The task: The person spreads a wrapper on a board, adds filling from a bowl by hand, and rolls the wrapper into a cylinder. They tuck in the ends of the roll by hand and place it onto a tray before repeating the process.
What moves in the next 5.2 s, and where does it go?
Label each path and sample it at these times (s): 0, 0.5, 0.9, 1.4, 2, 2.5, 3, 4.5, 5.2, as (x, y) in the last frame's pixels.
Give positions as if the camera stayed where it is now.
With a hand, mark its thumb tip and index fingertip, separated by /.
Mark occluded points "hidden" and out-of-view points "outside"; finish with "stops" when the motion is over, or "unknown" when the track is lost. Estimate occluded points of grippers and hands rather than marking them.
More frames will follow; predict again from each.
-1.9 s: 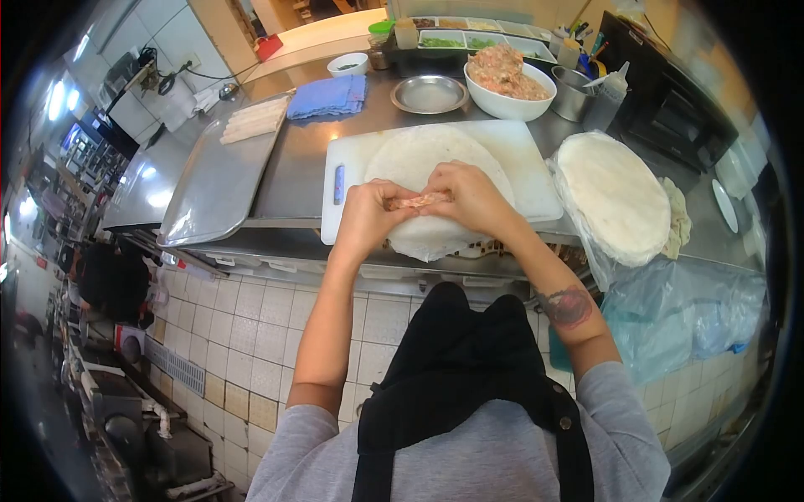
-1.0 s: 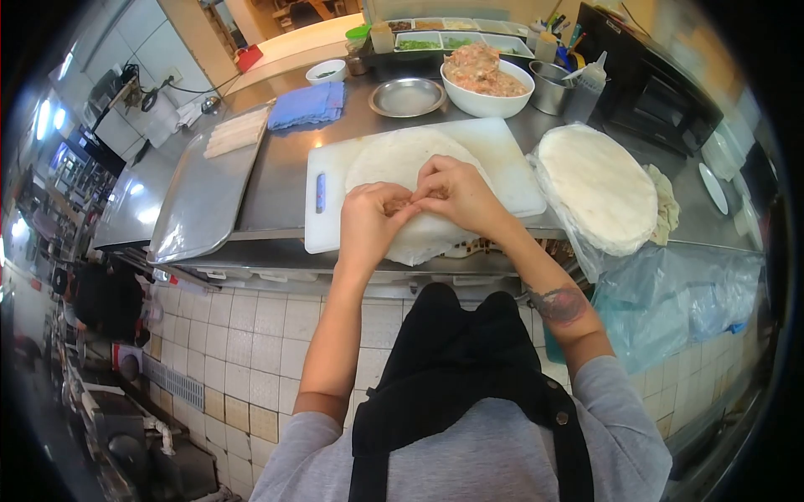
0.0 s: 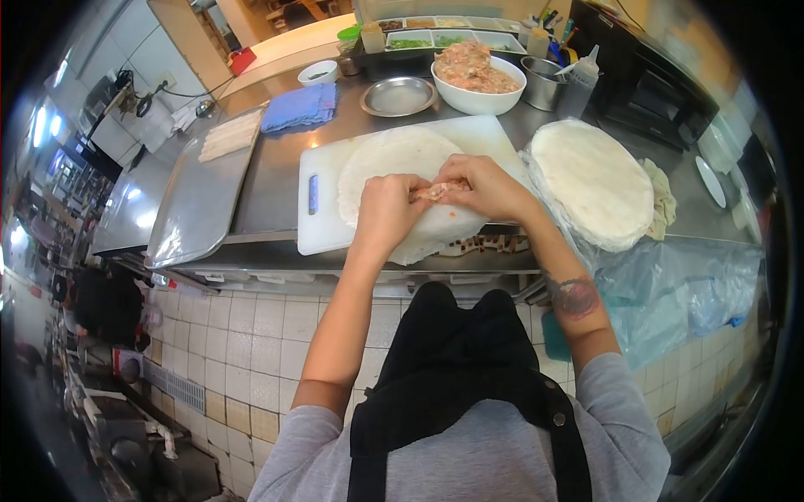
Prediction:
left hand: (431, 204)/(427, 185) (446, 199)/(434, 185) (430, 194)/(426, 185) (422, 200)/(416, 192) (423, 213)/(412, 185) (392, 213)/(380, 188) (371, 212)/(359, 191) (440, 198)/(438, 193) (437, 200)/(432, 188)
right hand: (444, 206)/(436, 185) (449, 191)/(449, 185) (461, 204)/(450, 182) (449, 213)/(439, 182) (471, 102)/(471, 79) (473, 79)/(480, 76) (483, 81)/(486, 75) (449, 191)/(451, 185) (450, 184)/(450, 180)

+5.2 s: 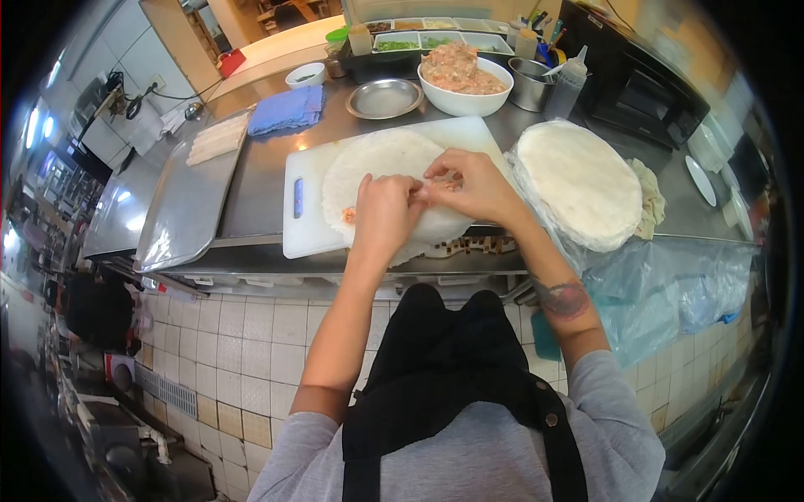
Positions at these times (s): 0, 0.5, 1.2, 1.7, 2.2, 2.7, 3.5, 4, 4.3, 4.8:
portion of pink minced filling: (422, 193) (432, 193) (425, 193) (404, 200) stops
left hand: (421, 202)/(417, 190) (428, 199)/(427, 193) (423, 205)/(422, 184) (363, 223)/(362, 198) (352, 223)/(352, 206) (347, 228)/(346, 206) (332, 217)/(330, 200) (324, 215)/(321, 196) (350, 244)/(341, 214) (367, 254)/(375, 245)
right hand: (434, 186)/(435, 182) (439, 202)/(433, 182) (458, 200)/(446, 177) (458, 200)/(450, 176) (435, 204)/(429, 169) (367, 226)/(372, 210) (476, 187)/(465, 169) (466, 188)/(461, 170) (475, 202)/(471, 178) (456, 252)/(442, 219)

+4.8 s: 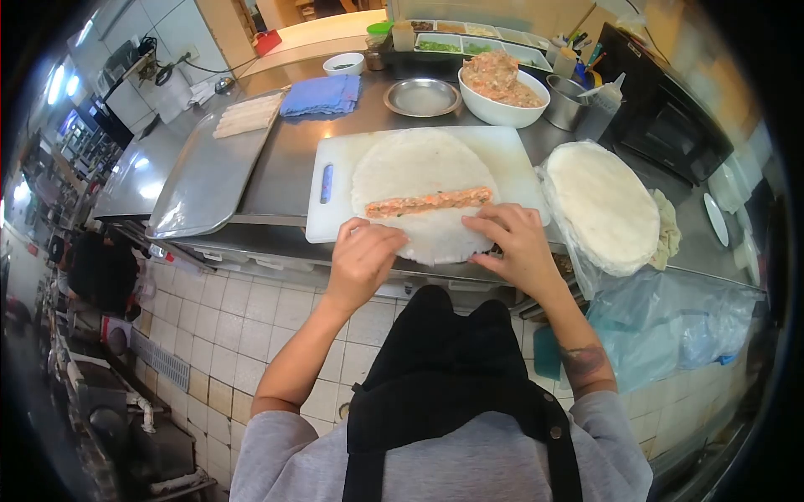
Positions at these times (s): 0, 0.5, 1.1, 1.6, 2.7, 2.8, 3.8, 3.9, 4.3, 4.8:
thin white spring roll wrapper: (425, 195) (427, 171) (419, 175) (421, 174) (423, 182) (423, 182) (427, 179) (425, 179) (428, 177) (427, 184)
portion of pink minced filling: (428, 201) (428, 182) hidden hidden hidden hidden hidden hidden hidden hidden
left hand: (392, 248)/(403, 240) (371, 152)/(376, 139) (394, 140)/(404, 132) (397, 140)/(404, 136) (430, 149)/(439, 149) (430, 148)/(438, 148) (421, 147)/(438, 148) (421, 148)/(439, 149) (423, 151)/(439, 150) (421, 154)/(434, 149)
right hand: (479, 258)/(471, 223) (480, 151)/(476, 142) (409, 194)/(404, 177) (381, 208)/(377, 187) (449, 200)/(446, 182) (449, 203)/(446, 186) (389, 212)/(388, 191) (386, 214)/(387, 194) (389, 220)/(384, 193) (476, 205)/(473, 187)

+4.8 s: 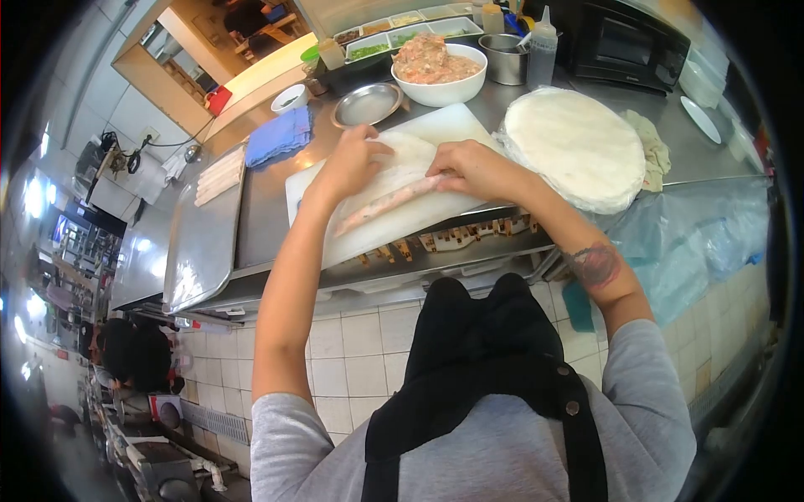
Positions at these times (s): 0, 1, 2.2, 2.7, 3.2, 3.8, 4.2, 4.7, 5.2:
thin white spring roll wrapper: (393, 187) (382, 191) (386, 184) (382, 184) (381, 185) (382, 184) (380, 177) stops
left hand: (376, 162)/(387, 153) (377, 222)/(369, 205) (347, 217)/(344, 211) (360, 211)/(370, 196) (362, 216)/(363, 199) (346, 221)/(346, 208) (336, 207)/(337, 200) (375, 200)/(376, 179) (345, 212)/(342, 199)
right hand: (442, 193)/(433, 176) (405, 212)/(400, 193) (428, 172)/(421, 167) (418, 181)/(397, 181) (411, 194)/(402, 179) (430, 182)/(416, 169) (425, 163)/(412, 163) (397, 190)/(387, 175) (432, 171)/(421, 159)

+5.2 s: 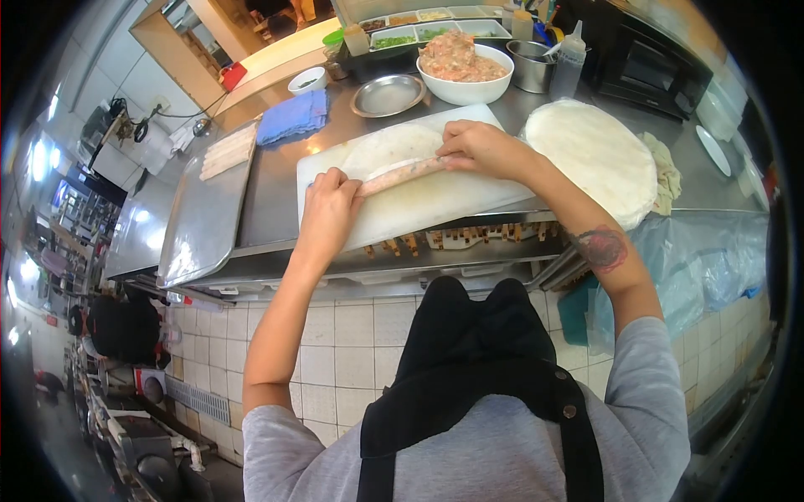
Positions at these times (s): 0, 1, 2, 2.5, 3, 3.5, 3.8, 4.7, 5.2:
thin white spring roll wrapper: (397, 167) (394, 162) (392, 155) (386, 156) (388, 148) (387, 144) (383, 145) stops
left hand: (358, 200)/(356, 186) (382, 177)/(387, 165) (341, 179)/(341, 174) (347, 176)/(344, 169) (344, 175)/(339, 169) (338, 165)/(339, 160) (347, 167)/(342, 156) (347, 156)/(346, 147) (343, 161)/(347, 152)
right hand: (451, 168)/(441, 155) (410, 170)/(397, 157) (445, 144)/(440, 139) (405, 161)/(389, 148) (438, 144)/(435, 134) (431, 132)/(425, 128) (424, 135)/(414, 130) (404, 141)/(394, 129) (406, 139)/(398, 131)

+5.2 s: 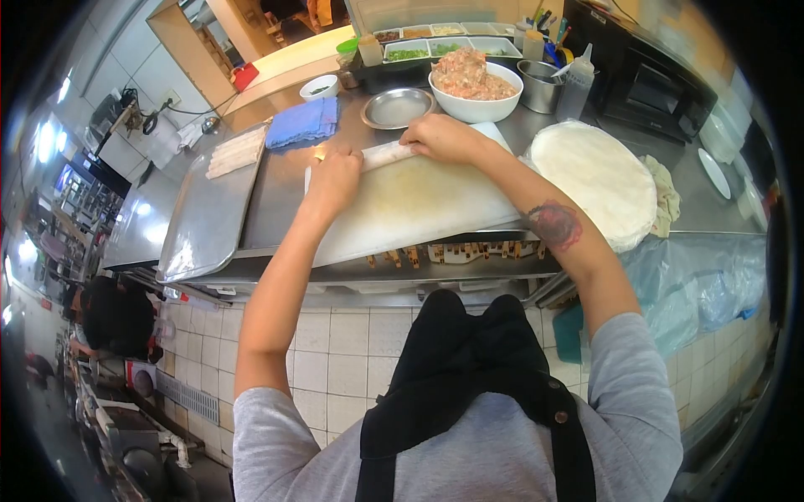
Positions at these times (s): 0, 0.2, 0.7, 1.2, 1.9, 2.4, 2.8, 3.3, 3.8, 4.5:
thin white spring roll wrapper: (388, 153) (389, 152) (391, 147) (407, 188) (407, 182) (408, 182) (408, 206) (450, 288) (454, 289) (456, 281)
left hand: (351, 170)/(355, 162) (372, 177)/(369, 149) (373, 159)/(378, 144) (388, 202)/(393, 182) (417, 210)/(397, 171) (419, 210)/(400, 177) (448, 282)/(436, 252) (439, 242)/(441, 262) (472, 277)/(472, 258) (479, 279)/(476, 269)
right hand: (415, 152)/(407, 144) (412, 166)/(403, 145) (403, 155)/(392, 138) (426, 197)/(410, 179) (415, 206)/(403, 168) (417, 204)/(401, 171) (439, 217)/(426, 190) (479, 311)/(480, 284) (453, 285)/(451, 270) (456, 281)/(465, 273)

